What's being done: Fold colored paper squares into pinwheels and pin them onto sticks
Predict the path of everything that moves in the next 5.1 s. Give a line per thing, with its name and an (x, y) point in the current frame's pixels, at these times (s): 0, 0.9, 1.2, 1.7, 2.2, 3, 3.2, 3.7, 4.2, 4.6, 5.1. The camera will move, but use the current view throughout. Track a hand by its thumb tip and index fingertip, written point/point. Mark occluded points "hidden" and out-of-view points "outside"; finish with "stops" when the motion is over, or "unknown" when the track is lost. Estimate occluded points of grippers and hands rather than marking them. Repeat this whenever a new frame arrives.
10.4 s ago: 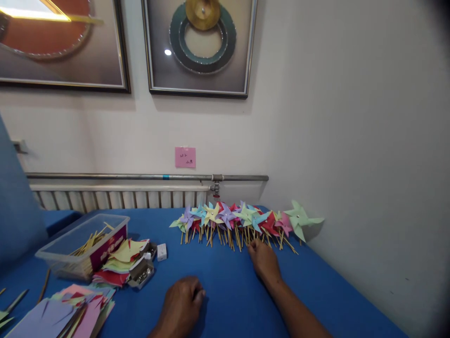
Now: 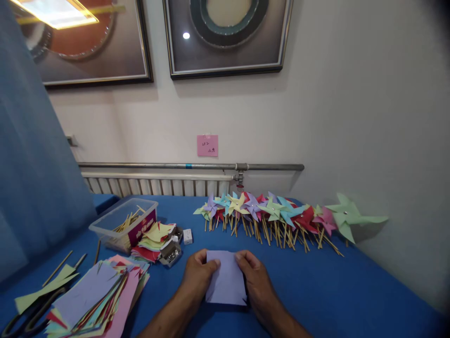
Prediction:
lavender paper square with slit corners: (226, 277) (211, 257) (224, 274) (225, 276) (225, 275) (223, 273) (223, 273) (223, 272) (222, 276) (226, 275) (231, 273)
left hand: (224, 259)/(218, 260) (208, 243)/(205, 243) (222, 256)/(217, 257) (227, 259)/(223, 261) (226, 257)/(222, 258) (218, 249)/(209, 258) (218, 249)/(209, 258) (214, 245)/(209, 251) (210, 250)/(209, 248) (211, 257)/(218, 259) (217, 260)/(226, 262)
right hand: (235, 250)/(235, 261) (228, 255)/(230, 270) (228, 257)/(224, 261) (228, 257)/(223, 263) (226, 261)/(222, 261) (226, 262)/(219, 264) (227, 262)/(220, 262) (224, 264)/(220, 264) (222, 267)/(219, 270) (221, 267)/(222, 274) (224, 262)/(223, 266)

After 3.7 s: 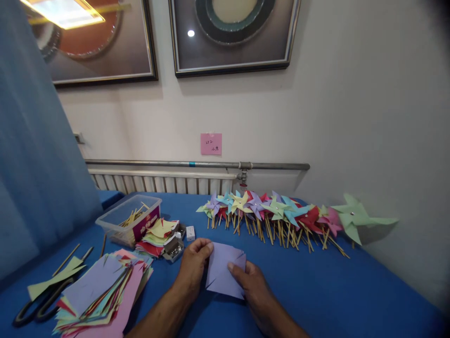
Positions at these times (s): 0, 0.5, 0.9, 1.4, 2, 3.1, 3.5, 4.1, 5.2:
lavender paper square with slit corners: (226, 269) (224, 273) (229, 272) (233, 270) (234, 270) (233, 267) (231, 271) (231, 272) (239, 261)
left hand: (217, 243)/(212, 249) (213, 247)/(212, 245) (213, 254)/(221, 256) (220, 258)/(229, 259) (224, 261)/(233, 262) (220, 261)/(223, 260) (221, 261)/(224, 266) (219, 257)/(222, 263) (228, 272)/(235, 274)
right hand: (227, 261)/(223, 262) (224, 264)/(222, 268) (224, 264)/(225, 271) (227, 259)/(225, 263) (229, 258)/(224, 259) (232, 254)/(227, 256) (226, 260)/(224, 266) (226, 260)/(221, 267) (234, 255)/(230, 255)

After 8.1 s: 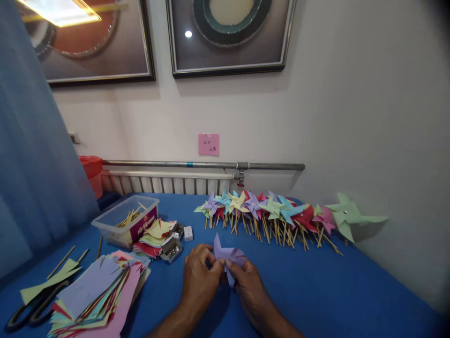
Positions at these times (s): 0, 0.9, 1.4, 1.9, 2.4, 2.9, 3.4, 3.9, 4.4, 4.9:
lavender paper square with slit corners: (228, 258) (225, 261) (221, 259) (220, 260) (221, 260) (223, 261) (225, 262) (224, 262) (236, 253) (232, 258)
left hand: (218, 257)/(215, 269) (223, 261)/(220, 264) (219, 257)/(218, 258) (220, 258)/(218, 261) (227, 261)/(223, 262) (226, 264)/(224, 264) (222, 258)/(221, 268) (229, 262)/(226, 265) (202, 239)/(199, 245) (199, 258)/(206, 263)
right hand: (225, 257)/(221, 259) (221, 260)/(222, 266) (230, 250)/(228, 255) (225, 256)/(228, 261) (224, 258)/(228, 264) (223, 261)/(222, 263) (224, 259)/(225, 268) (223, 260)/(221, 264) (236, 248)/(238, 259) (231, 253)/(233, 264)

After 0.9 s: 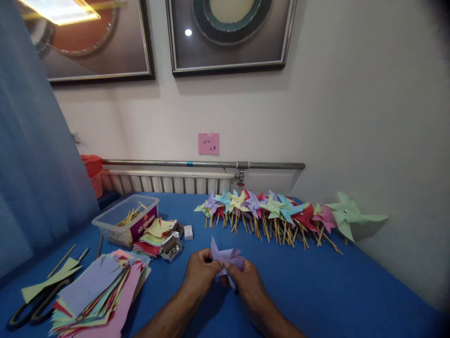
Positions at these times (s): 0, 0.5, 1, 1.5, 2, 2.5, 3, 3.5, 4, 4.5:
lavender paper square with slit corners: (225, 260) (222, 258) (220, 258) (221, 259) (223, 259) (225, 261) (224, 260) (236, 252) (232, 257) (231, 257)
left hand: (223, 260)/(220, 263) (219, 256)/(218, 257) (220, 257)/(218, 259) (227, 260)/(223, 261) (226, 263)/(224, 262) (223, 257)/(221, 266) (229, 261)/(226, 264) (202, 238)/(200, 244) (200, 257)/(206, 262) (200, 264)/(208, 266)
right hand: (221, 258)/(222, 265) (230, 249)/(228, 254) (225, 254)/(228, 259) (224, 257)/(228, 262) (223, 259)/(222, 262) (224, 258)/(225, 266) (223, 259)/(222, 263) (236, 247)/(238, 258) (231, 252)/(233, 263) (231, 253)/(233, 265)

